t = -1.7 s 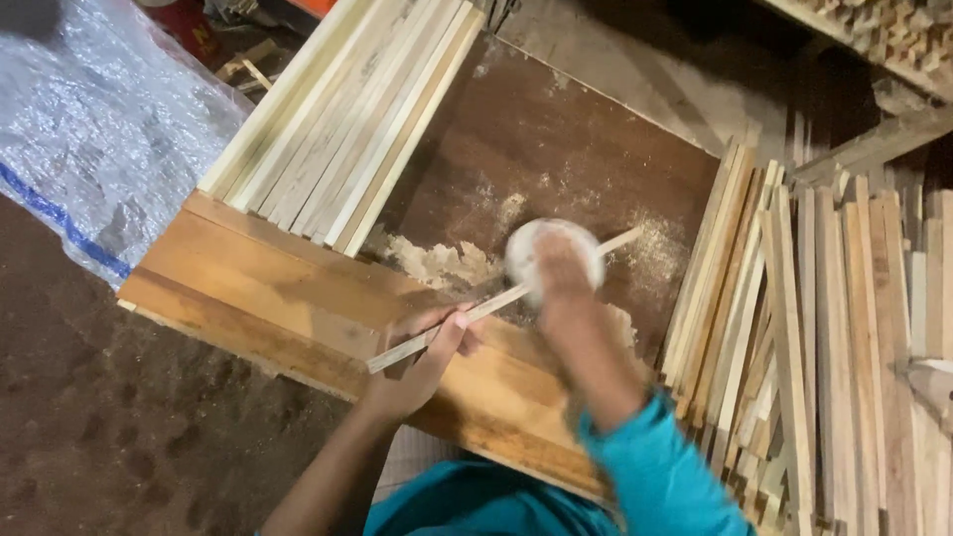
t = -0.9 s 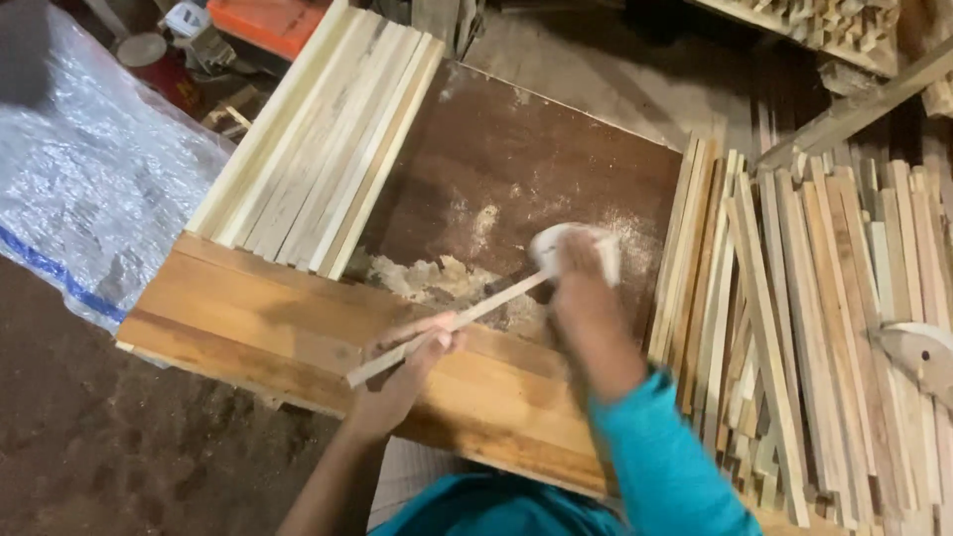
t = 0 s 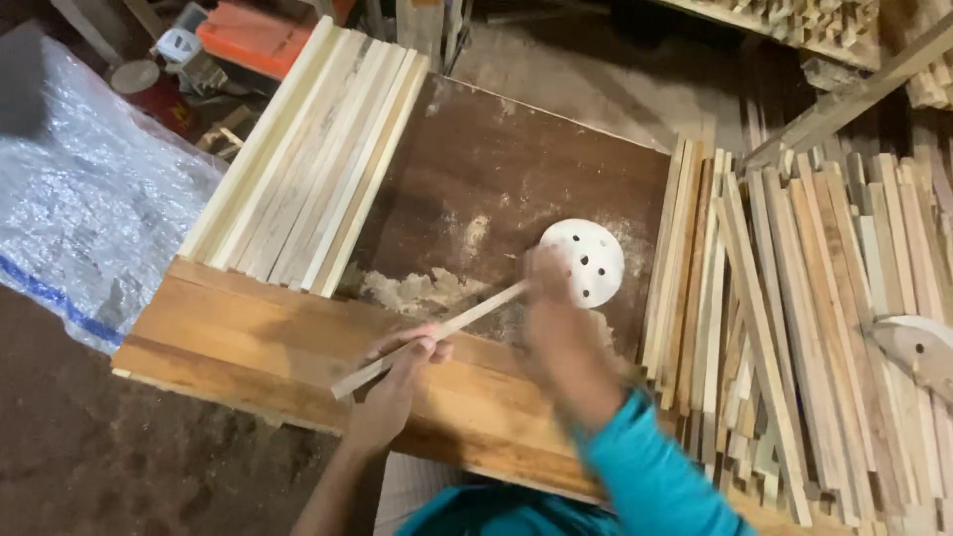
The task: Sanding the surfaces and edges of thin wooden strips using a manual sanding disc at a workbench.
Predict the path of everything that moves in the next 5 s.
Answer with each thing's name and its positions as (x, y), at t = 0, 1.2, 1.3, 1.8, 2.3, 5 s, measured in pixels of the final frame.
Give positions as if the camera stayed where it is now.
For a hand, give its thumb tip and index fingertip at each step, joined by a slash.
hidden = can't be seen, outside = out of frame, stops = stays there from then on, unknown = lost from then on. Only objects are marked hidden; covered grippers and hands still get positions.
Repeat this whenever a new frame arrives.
white round sanding disc: (581, 264) (618, 254) (619, 252) (501, 318) (497, 316) (593, 246)
thin pale wooden strip: (459, 322) (476, 326) (477, 326) (472, 328) (472, 330) (481, 318)
right hand: (540, 307)/(525, 262) (599, 291)/(605, 254) (627, 288)/(615, 263) (535, 372)/(495, 288) (504, 331)/(494, 277) (586, 274)/(585, 228)

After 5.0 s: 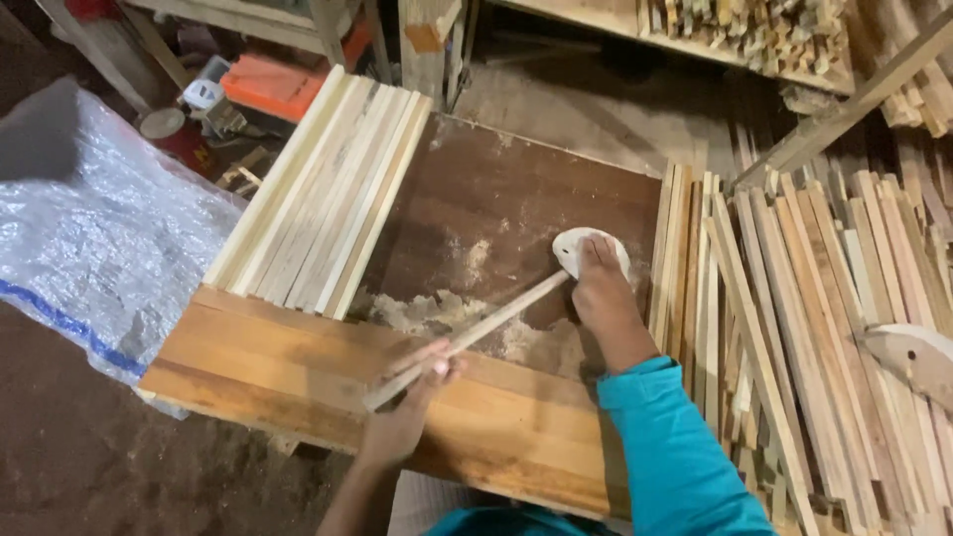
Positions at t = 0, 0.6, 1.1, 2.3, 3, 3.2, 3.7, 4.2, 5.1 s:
white round sanding disc: (591, 256) (592, 233) (402, 184) (299, 145) (709, 398) (844, 471) (837, 471) (565, 308) (543, 293)
thin pale wooden strip: (484, 328) (476, 325) (363, 214) (270, 168) hidden hidden hidden hidden hidden
thin pale wooden strip: (762, 362) (762, 362) (762, 362) (762, 362) (762, 362) (762, 362) (724, 313) (500, 365) (486, 329)
left hand: (440, 349)/(458, 357) (432, 358)/(451, 357) (338, 312)/(325, 296) (237, 269)/(234, 239) (627, 389)/(624, 370) (758, 396)/(735, 388) (683, 341)/(678, 312) (452, 380)/(475, 359) (426, 360)/(455, 348)
right hand: (585, 283)/(582, 240) (597, 261)/(596, 226) (380, 181)/(402, 207) (297, 137)/(314, 134) (715, 417)/(732, 395) (837, 495)/(888, 496) (822, 490)/(805, 484) (569, 332)/(551, 293) (544, 309)/(535, 278)

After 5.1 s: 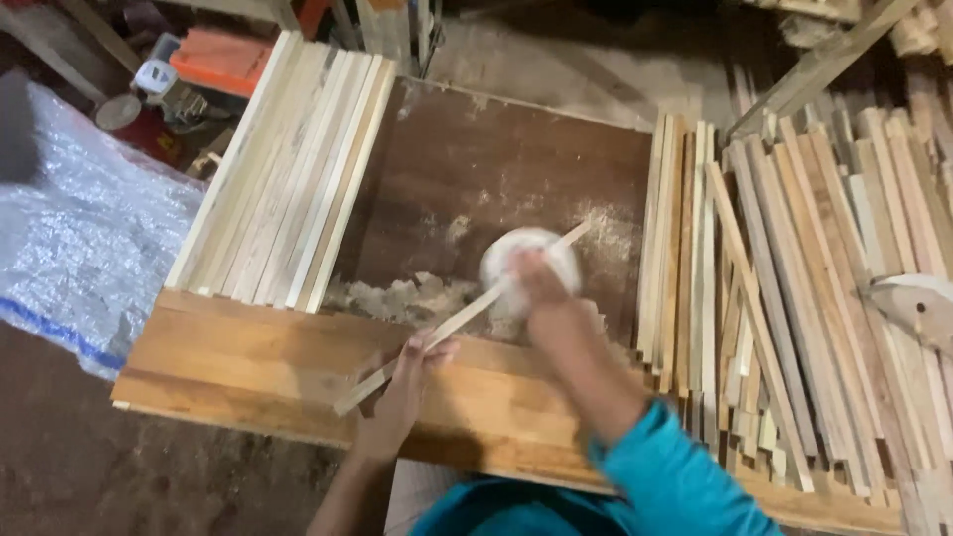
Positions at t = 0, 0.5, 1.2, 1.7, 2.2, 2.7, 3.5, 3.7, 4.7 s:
white round sanding disc: (530, 268) (581, 241) (506, 290) (556, 246) (587, 241) (593, 236) (588, 236) (584, 240) (496, 290)
left hand: (405, 350)/(438, 335) (424, 333)/(447, 347) (436, 339)/(426, 342) (440, 340)/(435, 352) (443, 345)/(440, 344) (443, 349)/(438, 344) (435, 340)/(447, 358) (436, 336)/(440, 332) (443, 346)/(439, 337)
right hand: (533, 284)/(521, 253) (578, 278)/(562, 223) (510, 327)/(492, 274) (554, 273)/(545, 236) (581, 271)/(567, 229) (581, 255)/(565, 223) (591, 271)/(572, 225) (575, 260)/(562, 230) (509, 287)/(508, 255)

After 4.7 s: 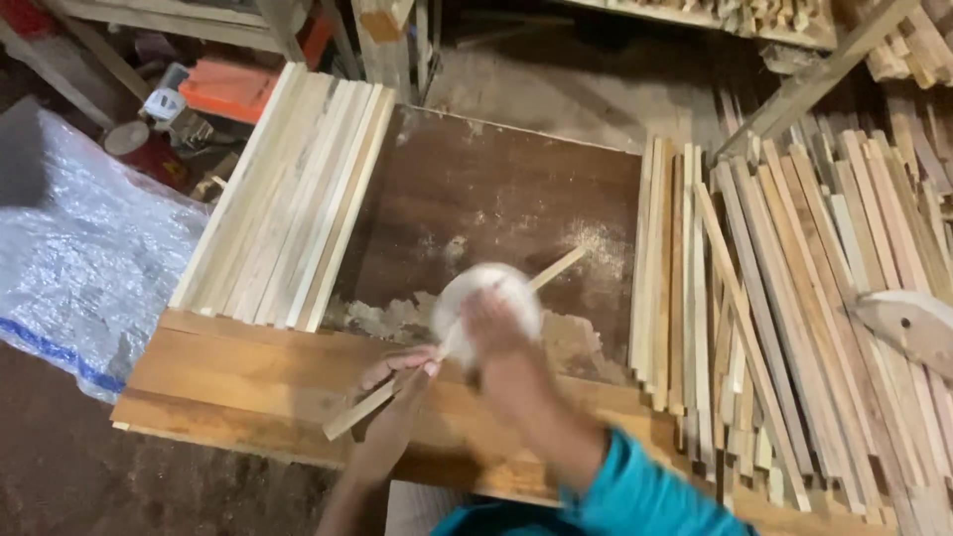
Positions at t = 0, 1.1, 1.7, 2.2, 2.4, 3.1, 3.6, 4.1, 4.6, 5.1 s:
white round sanding disc: (487, 313) (539, 251) (576, 254) (569, 249) (496, 312) (578, 280) (569, 337) (546, 278) (470, 314) (502, 280)
thin pale wooden strip: (459, 338) (457, 330) (464, 342) (455, 319) (470, 330) (431, 321) (467, 292) (459, 337) (446, 327) (448, 326)
left hand: (433, 369)/(430, 360) (427, 362)/(423, 361) (439, 374)/(437, 367) (411, 355)/(409, 351) (428, 375)/(433, 364) (372, 342)/(378, 326) (473, 339)/(481, 346) (420, 374)/(441, 347) (403, 355)/(418, 369) (405, 363)/(424, 351)
right hand: (499, 310)/(499, 278) (531, 288)/(512, 248) (569, 293)/(546, 240) (557, 288)/(542, 238) (504, 348)/(477, 285) (559, 305)/(551, 274) (573, 347)/(554, 338) (549, 305)/(525, 266) (487, 334)/(462, 308) (506, 315)/(481, 266)

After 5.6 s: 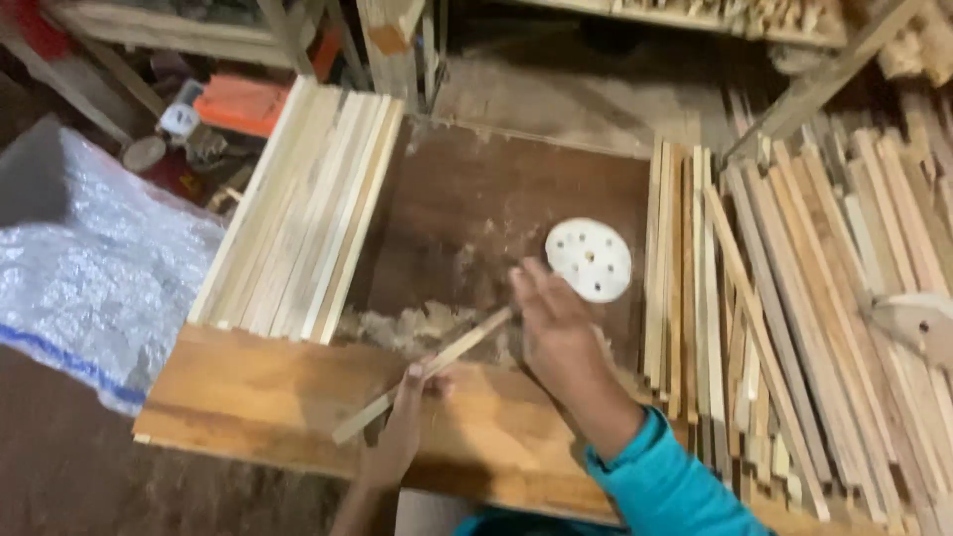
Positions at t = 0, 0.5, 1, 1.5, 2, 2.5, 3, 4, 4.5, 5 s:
white round sanding disc: (588, 259) (605, 264) (584, 267) (591, 272) (570, 274) (541, 302) (503, 340) (499, 337) (530, 309) (550, 283)
thin pale wooden strip: (459, 347) (456, 347) (476, 343) (476, 346) (473, 338) (474, 342) (472, 347) (474, 347) (481, 341) (485, 337)
left hand: (419, 360)/(446, 366) (413, 372)/(425, 364) (437, 357)/(456, 375) (444, 375)/(458, 388) (443, 363)/(457, 371) (444, 377)/(454, 361) (440, 377)/(448, 362) (406, 385)/(438, 363) (441, 384)/(446, 364) (456, 374)/(460, 358)
right hand: (539, 307)/(513, 269) (606, 289)/(588, 261) (585, 301)/(549, 257) (573, 290)/(555, 260) (563, 319)/(547, 266) (548, 285)/(528, 286) (507, 361)/(497, 311) (532, 349)/(503, 322) (534, 352)/(533, 342) (552, 296)/(544, 281)

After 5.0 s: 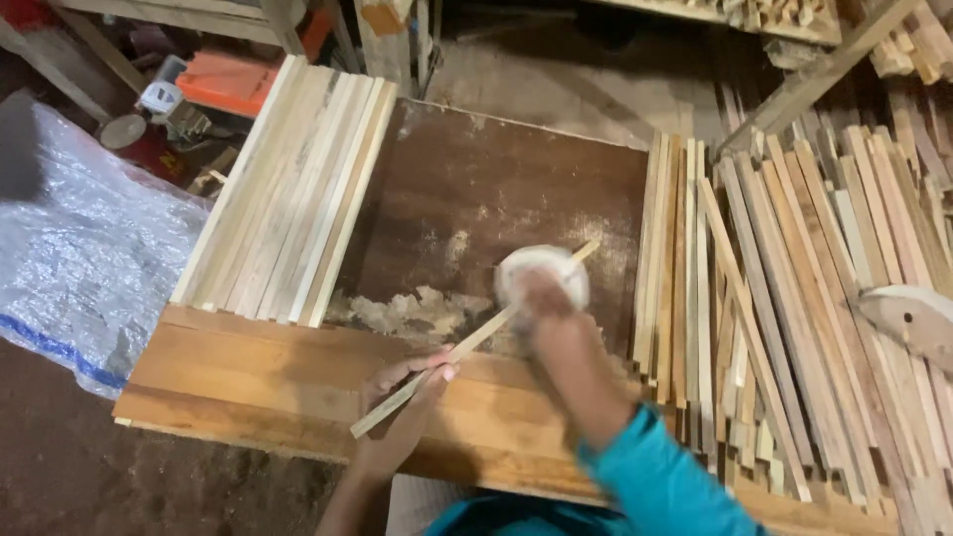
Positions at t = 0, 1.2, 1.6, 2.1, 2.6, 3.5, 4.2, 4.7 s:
white round sanding disc: (542, 286) (576, 261) (553, 268) (580, 277) (477, 355) (611, 196) (295, 161) (284, 154)
thin pale wooden strip: (476, 338) (468, 342) (468, 341) (464, 350) (474, 352) (412, 306) (223, 181) (235, 178)
left hand: (446, 375)/(451, 359) (438, 372)/(441, 361) (442, 371)/(446, 362) (430, 380)/(434, 367) (422, 395)/(436, 376) (379, 364)/(374, 352) (240, 302)/(231, 297) (227, 282)/(218, 276)
right hand: (544, 298)/(536, 283) (570, 293)/(565, 292) (548, 270)/(521, 280) (573, 312)/(554, 264) (498, 349)/(492, 345) (638, 205)/(628, 203) (271, 164)/(311, 156) (274, 158)/(308, 140)

